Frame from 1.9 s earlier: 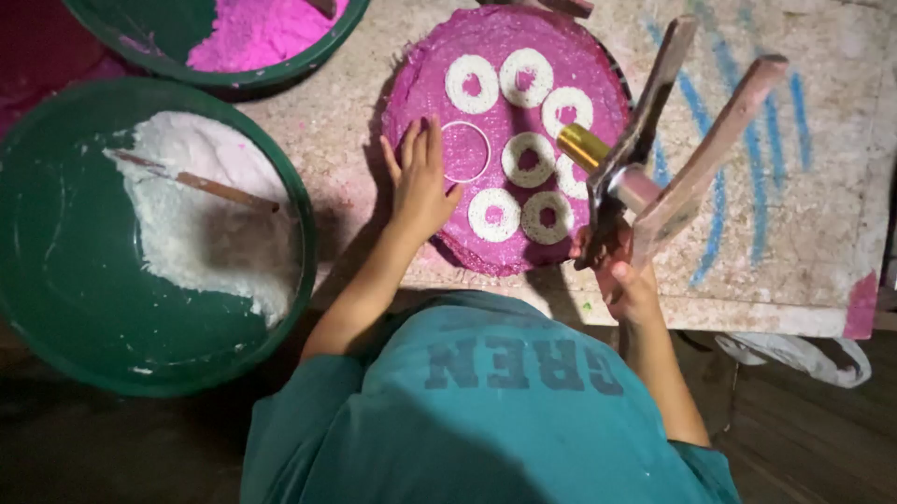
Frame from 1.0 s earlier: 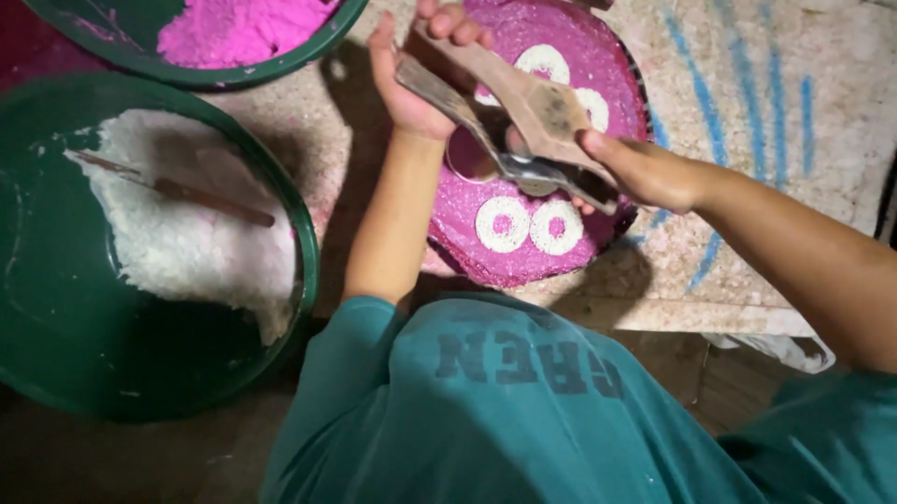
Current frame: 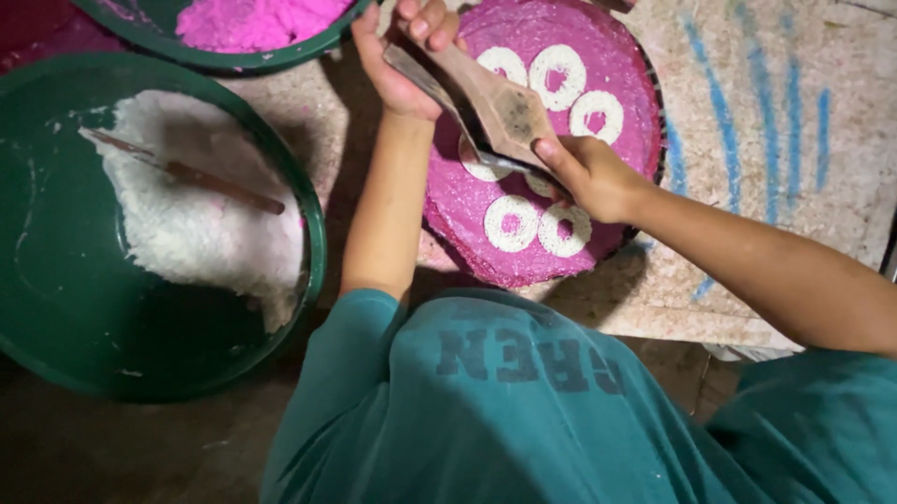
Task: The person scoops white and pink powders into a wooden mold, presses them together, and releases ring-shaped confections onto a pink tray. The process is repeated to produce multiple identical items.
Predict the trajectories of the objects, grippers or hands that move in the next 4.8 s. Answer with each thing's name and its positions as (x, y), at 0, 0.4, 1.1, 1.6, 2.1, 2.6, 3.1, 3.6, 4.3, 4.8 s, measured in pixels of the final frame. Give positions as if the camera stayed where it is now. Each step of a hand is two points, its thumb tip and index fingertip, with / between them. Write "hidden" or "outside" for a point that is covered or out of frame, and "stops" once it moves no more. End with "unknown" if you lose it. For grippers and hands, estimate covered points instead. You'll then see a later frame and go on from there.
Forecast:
wooden dough press with dark handle and brass nozzle: (493, 119) (610, 130) (735, 186) (699, 152) (657, 140) stops
pink-stained wooden dough press with brass nozzle: outside outside outside outside outside outside (556, 97) (510, 88) (520, 29) (499, 21)
thin white plastic ring: (486, 154) (474, 152) (449, 180) (388, 253) (375, 243) hidden hidden hidden hidden hidden
left hand: (373, 9)/(407, 21) (476, 143)/(461, 62) (455, 217)/(437, 136) (397, 283)/(382, 219) (388, 259)/(365, 211) (404, 223)/(392, 182) outside outside/(431, 15) outside outside
right hand: (540, 142)/(544, 179) (675, 157)/(632, 201) (767, 248)/(705, 246) (668, 183)/(711, 191) (606, 11)/outside outside (592, 106)/(573, 147) (544, 99)/(552, 134) (563, 52)/(565, 79) (544, 52)/(539, 87)

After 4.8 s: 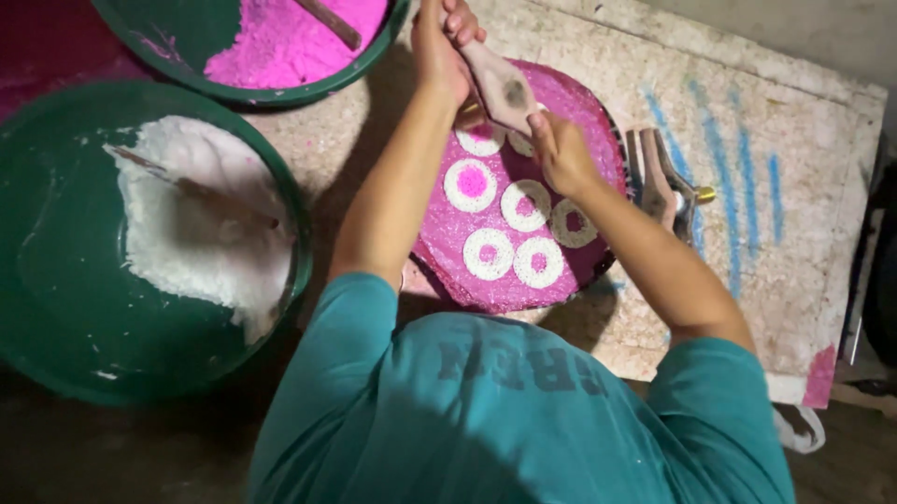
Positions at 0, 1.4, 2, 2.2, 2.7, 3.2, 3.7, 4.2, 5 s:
pink-stained wooden dough press with brass nozzle: (502, 90) (89, 156) outside outside outside outside outside outside (64, 24)
wooden spatula for pink dough: (327, 20) hidden hidden (238, 32) outside outside outside outside (213, 53)
left hand: outside/(448, 6) (107, 244)/(155, 229) (100, 52)/outside (69, 48)/outside outside outside outside outside (89, 62)/outside
right hand: (537, 114)/(532, 144) (76, 25)/outside outside outside outside outside outside outside (250, 53)/(224, 59)

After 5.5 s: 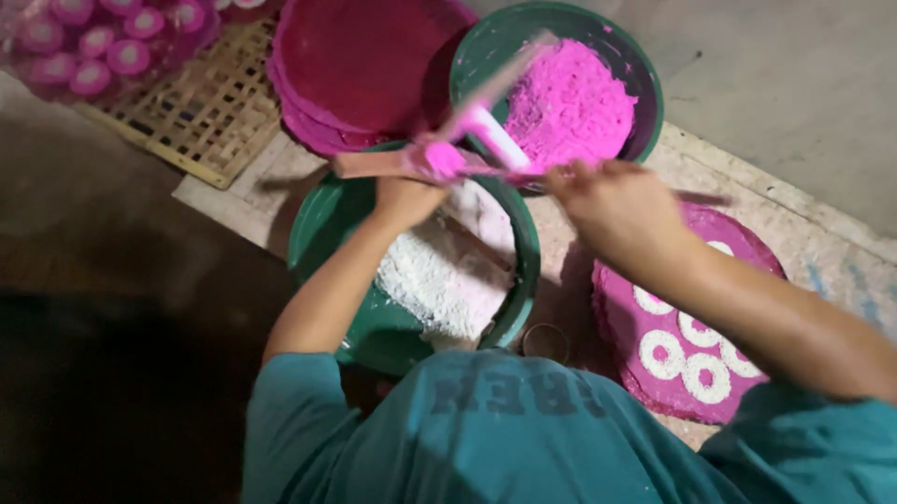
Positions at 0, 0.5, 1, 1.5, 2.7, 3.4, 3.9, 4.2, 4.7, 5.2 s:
pink-stained wooden dough press with brass nozzle: (451, 143) (405, 124) (380, 130) (387, 124) (430, 186) (393, 138) (391, 133) (316, 110) (554, 217) (583, 312)
wooden spatula for pink dough: (575, 179) (488, 191) (474, 197) (472, 207) (575, 198) (455, 219) (480, 176) (542, 107) (591, 106) (591, 106)
left hand: (458, 176)/(453, 156) (424, 164)/(423, 158) (403, 169)/(399, 167) (411, 147)/(386, 107) (438, 204)/(427, 161) (415, 164)/(399, 129) (413, 146)/(385, 97) (351, 133)/(351, 119) (518, 268)/(521, 208) (586, 364)/(588, 340)
right hand: (578, 207)/(550, 173) (540, 241)/(516, 202) (510, 230)/(498, 232) (511, 230)/(494, 200) (551, 239)/(528, 199) (493, 236)/(480, 206) (504, 212)/(491, 183) (579, 145)/(564, 118) (650, 152)/(641, 72) (626, 350)/(654, 284)

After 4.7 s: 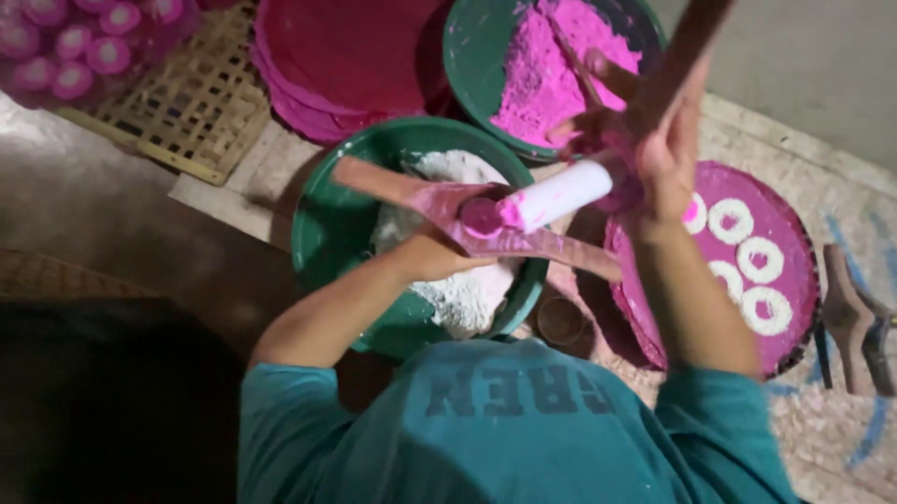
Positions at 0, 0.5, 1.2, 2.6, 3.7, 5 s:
pink-stained wooden dough press with brass nozzle: (540, 203) (566, 298) outside (684, 272) (753, 311) (729, 283)
pink mesh sheet with dough rings: (722, 266) (722, 266) (719, 287) stops
left hand: (504, 256)/(507, 192) (576, 350)/(578, 324) (615, 324)/(591, 289) (590, 200)/(626, 206) (683, 220)/(711, 227) (670, 197)/(691, 210)
right hand: (642, 135)/(634, 41) (615, 341)/(645, 274) outside/(877, 359) (735, 299)/(727, 329) (830, 343)/(765, 361) (788, 313)/(775, 331)

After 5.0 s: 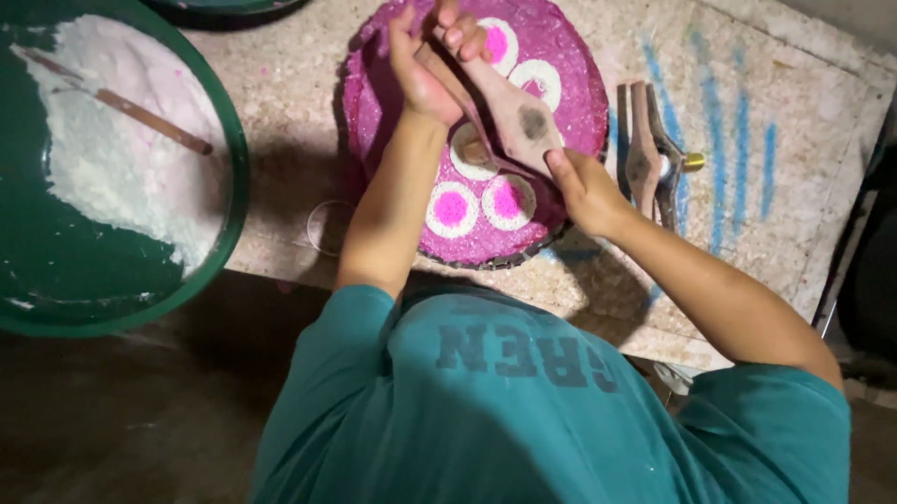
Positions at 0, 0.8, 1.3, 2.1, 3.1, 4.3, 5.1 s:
pink-stained wooden dough press with brass nozzle: (512, 123) (564, 120) (556, 98) (533, 67) (600, 32) stops
pink mesh sheet with dough rings: (476, 140) (476, 140) (476, 140) (476, 140) (467, 131) (478, 139) (557, 154)
left hand: (413, 13)/(443, 32) (488, 5)/(509, 22) outside outside (353, 143)/(345, 131) (369, 137)/(377, 99) (560, 123)/(596, 86)
right hand: (556, 152)/(553, 171) (609, 151)/(608, 172) (613, 125)/(604, 158) (588, 97)/(575, 92) (579, 110)/(580, 96) (570, 138)/(576, 140) (719, 181)/(718, 173)

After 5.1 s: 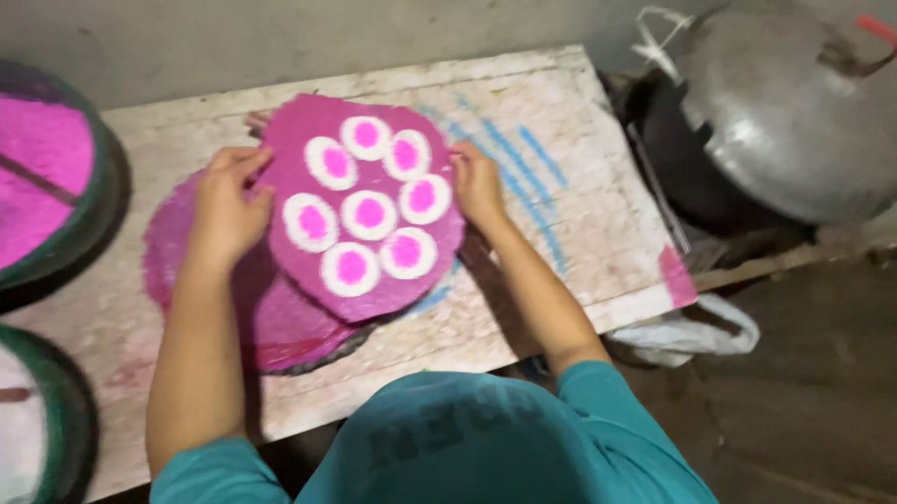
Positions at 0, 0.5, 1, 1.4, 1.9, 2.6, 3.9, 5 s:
wooden dough press with dark handle and brass nozzle: (476, 255) (476, 255) (476, 255) (461, 143) (459, 169) (464, 124) (257, 226) (405, 180)
thin white plastic ring: (200, 389) (200, 389) (200, 389) (200, 389) (193, 357) (211, 281) (200, 285) (202, 280)
pink mesh sheet with dough rings: (364, 207) (555, 139) (569, 90) stops
left hand: (272, 192)/(274, 154) (515, 104)/(523, 79) (400, 203)/(392, 181) (222, 326)/(180, 309) (190, 393)/(179, 392) (167, 265)/(149, 232) (57, 245)/(97, 242) (247, 304)/(181, 244)
right hand: (454, 155)/(451, 150) (659, 95)/(662, 88) (570, 145)/(568, 125) (456, 183)/(475, 129) (446, 212)/(489, 159) (439, 195)/(455, 173) (224, 236)/(271, 237) (390, 223)/(377, 243)

